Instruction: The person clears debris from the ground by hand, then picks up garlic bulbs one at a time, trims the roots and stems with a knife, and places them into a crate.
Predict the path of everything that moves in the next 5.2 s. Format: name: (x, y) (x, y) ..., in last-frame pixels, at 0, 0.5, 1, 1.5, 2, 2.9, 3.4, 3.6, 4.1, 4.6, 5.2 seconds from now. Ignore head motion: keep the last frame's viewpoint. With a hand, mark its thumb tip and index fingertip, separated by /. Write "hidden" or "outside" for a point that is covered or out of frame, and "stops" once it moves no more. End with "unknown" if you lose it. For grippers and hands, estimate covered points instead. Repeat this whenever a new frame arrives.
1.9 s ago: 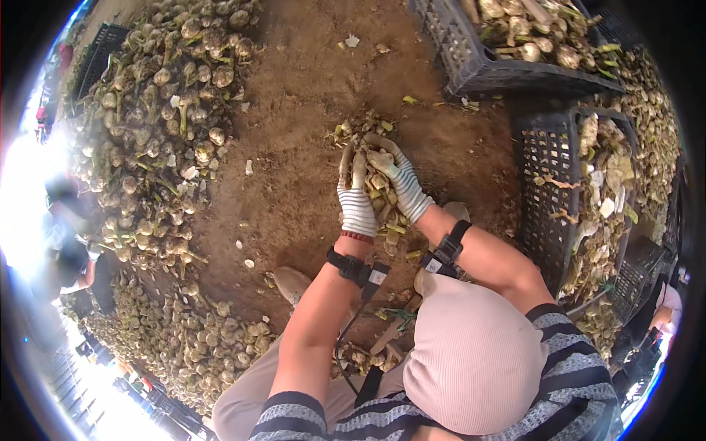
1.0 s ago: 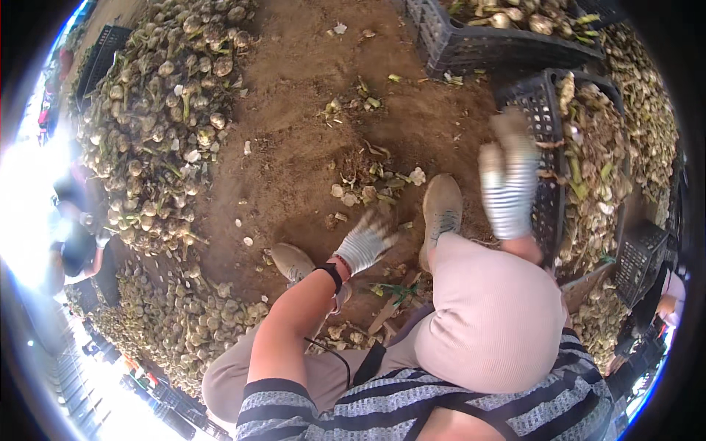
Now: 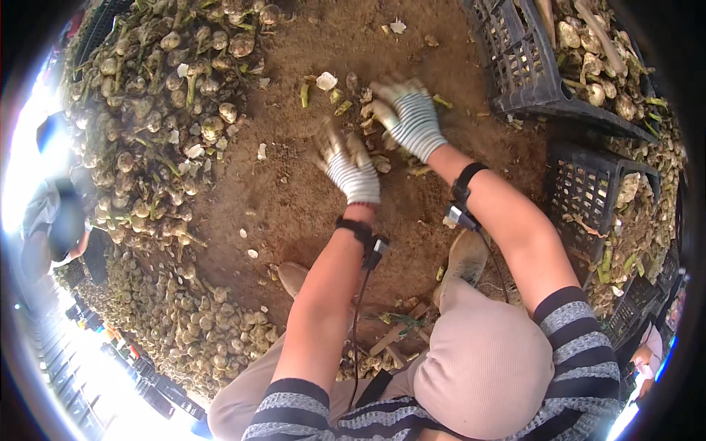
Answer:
handful of garlic scraps: (373, 138) (412, 183) hidden hidden hidden hidden hidden hidden hidden hidden hidden
handful of garlic scraps: hidden hidden (454, 240) (416, 194) (361, 117) (582, 239) hidden hidden hidden hidden hidden
left hand: (352, 137)/(328, 120) (385, 157)/(388, 136) (594, 212)/(600, 183) (415, 243)/(428, 223) (297, 84)/(284, 69) (591, 227)/(593, 186) (572, 285)/(536, 170) (187, 378)/(157, 210) (103, 344)/(99, 304) (121, 405)/(125, 375) (126, 345)/(153, 299)
right hand: (374, 103)/(379, 81) (402, 151)/(395, 139) (655, 265)/(662, 245) (470, 203)/(472, 179) (425, 97)/(441, 80) (591, 223)/(588, 186) (629, 226)/(643, 201) (608, 226)/(622, 201) (587, 279)/(605, 246) unknown

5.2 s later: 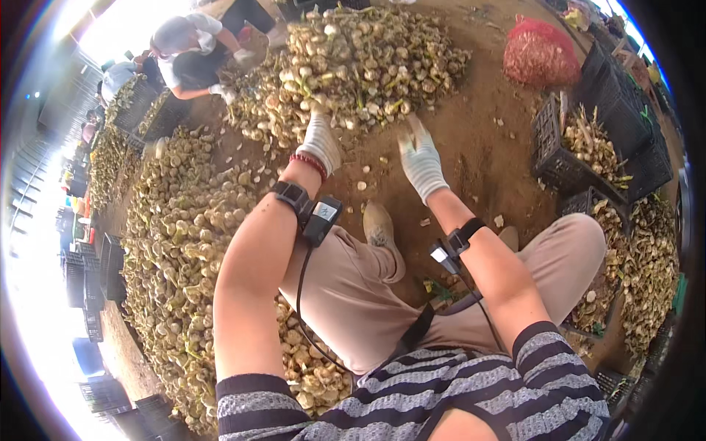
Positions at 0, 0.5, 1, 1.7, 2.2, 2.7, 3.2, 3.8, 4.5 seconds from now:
small wooden stool with green straps: (441, 291) (441, 291) (441, 291) (441, 291) (441, 291) (443, 287) (423, 229) hidden hidden
left hand: (317, 95)/(347, 112) (325, 103)/(351, 120) (248, 201)/(245, 196) (324, 266)/(337, 262) (316, 293)/(326, 288) (320, 197)/(317, 193) (325, 219)/(315, 207) (328, 214)/(314, 207) (271, 258)/(266, 257)
right hand: (405, 132)/(410, 119) (385, 142)/(400, 117) (433, 224)/(431, 219) (596, 93)/(584, 54) (510, 273)/(507, 275) (424, 132)/(430, 131) (415, 142)/(419, 146) (495, 166)/(497, 177) (579, 135)/(588, 134)

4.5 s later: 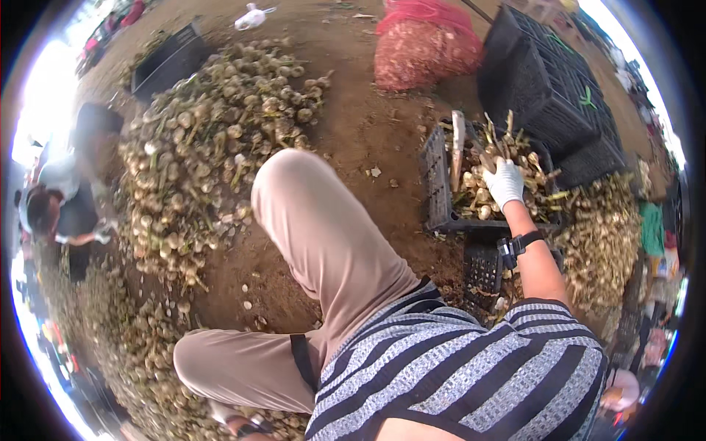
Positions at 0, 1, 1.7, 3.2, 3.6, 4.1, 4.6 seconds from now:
knife with perforated blade: (491, 152) (374, 26) (271, 200) (269, 225) (253, 247) (250, 261) (284, 194)
garlic bulb: hidden hidden (214, 338) (247, 235) (259, 243) (244, 259) (220, 252)
left hand: (208, 391)/(206, 388) (242, 326)/(240, 323) (220, 332)/(214, 338) (269, 234)/(247, 218) (282, 255)/(275, 237) (265, 261)/(251, 247) (230, 243)/(215, 244)
right hand: (485, 171)/(498, 163) (399, 56)/(388, 60) (285, 214)/(290, 216) (283, 223)/(290, 212) (277, 233)/(278, 220) (265, 238)/(266, 233) (292, 218)/(302, 222)

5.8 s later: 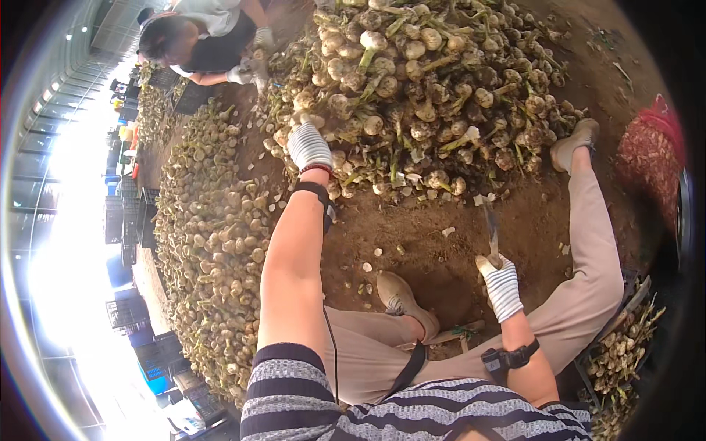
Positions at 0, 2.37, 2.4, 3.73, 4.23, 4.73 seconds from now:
knife with perforated blade: (492, 234) (513, 243) (513, 242) (446, 284) (477, 245) (478, 237)
garlic bulb: hidden (283, 128) (282, 125) (422, 284) (391, 264) hidden
left hand: (314, 123)/(309, 120) (312, 125)/(280, 120) (314, 126)/(284, 119) (447, 309)/(439, 283) (399, 253)/(391, 256) (173, 326)/(171, 310)
right hand: (479, 258)/(482, 267) (492, 268)/(499, 280) (493, 267)/(499, 279) (471, 280)/(476, 274) (468, 282)/(473, 287) (467, 266)/(468, 276)

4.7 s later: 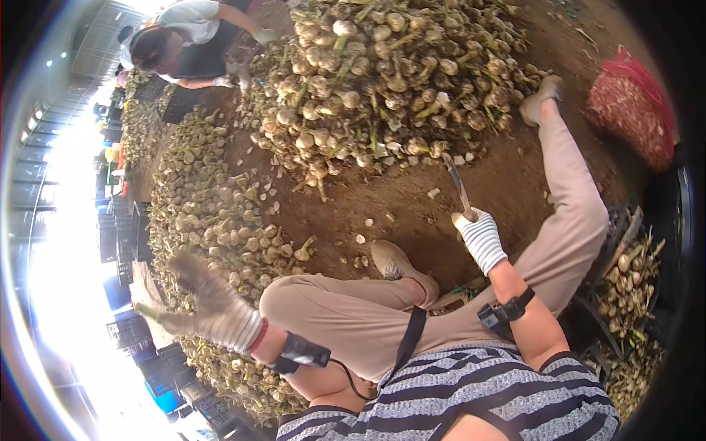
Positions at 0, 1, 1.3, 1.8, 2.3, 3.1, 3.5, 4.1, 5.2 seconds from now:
knife with perforated blade: (460, 187) (458, 197) (459, 193) (467, 178) (447, 223) (433, 232) (495, 171) (444, 182) (473, 182)
garlic bulb: hidden hidden (309, 93) (364, 140) (423, 216) (430, 233) (426, 244) (381, 203) hidden
left hand: (171, 293)/(169, 276) (325, 115)/(308, 107) (336, 110)/(311, 87) (387, 153)/(346, 130) (443, 236)/(443, 205) (453, 251)/(448, 227) (453, 265)/(442, 220) (398, 191)/(392, 186) (316, 135)/(317, 131)
right hand: (455, 216)/(458, 226) (449, 220)/(456, 230) (452, 219)/(459, 228) (460, 210)/(464, 220) (477, 233)/(483, 220) (470, 219)/(475, 216) (508, 192)/(511, 194) (449, 211)/(455, 217) (464, 207)/(469, 218)

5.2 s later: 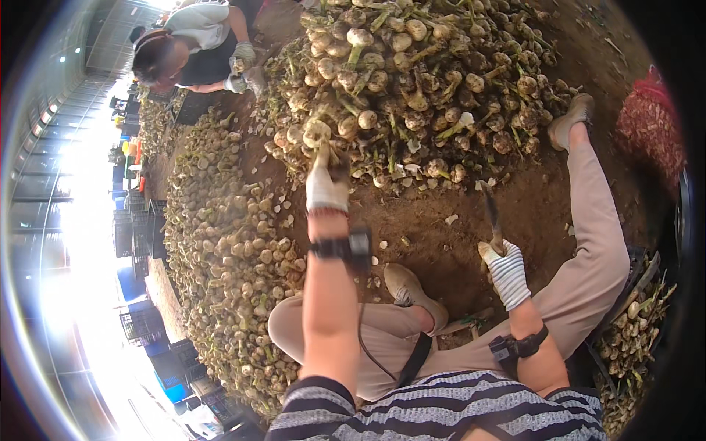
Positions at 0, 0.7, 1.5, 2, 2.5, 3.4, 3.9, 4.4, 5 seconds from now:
knife with perforated blade: (492, 217) (432, 308) (495, 237) (489, 228) (460, 226) (491, 220) (437, 307) (444, 295) hidden
garlic bulb: (318, 136) (432, 286) (424, 306) (392, 259) hidden hidden hidden hidden hidden
garlic bulb: hidden hidden hidden hidden hidden (389, 226) (440, 285) (439, 289) (428, 276)
left hand: (326, 156)/(327, 150) (449, 314)/(439, 275) (456, 317)/(442, 281) (406, 250)/(401, 243) (232, 274)/(220, 263) (377, 234)/(376, 201) (453, 318)/(446, 269) (452, 318)/(444, 273) (436, 297)/(416, 247)
right hand: (480, 245)/(484, 257) (471, 315)/(480, 301) (507, 260)/(513, 262) (480, 266)/(484, 266) (460, 254)/(464, 260) (478, 253)/(482, 265) (474, 312)/(486, 300) (474, 297)/(481, 289) (504, 247)/(509, 251)

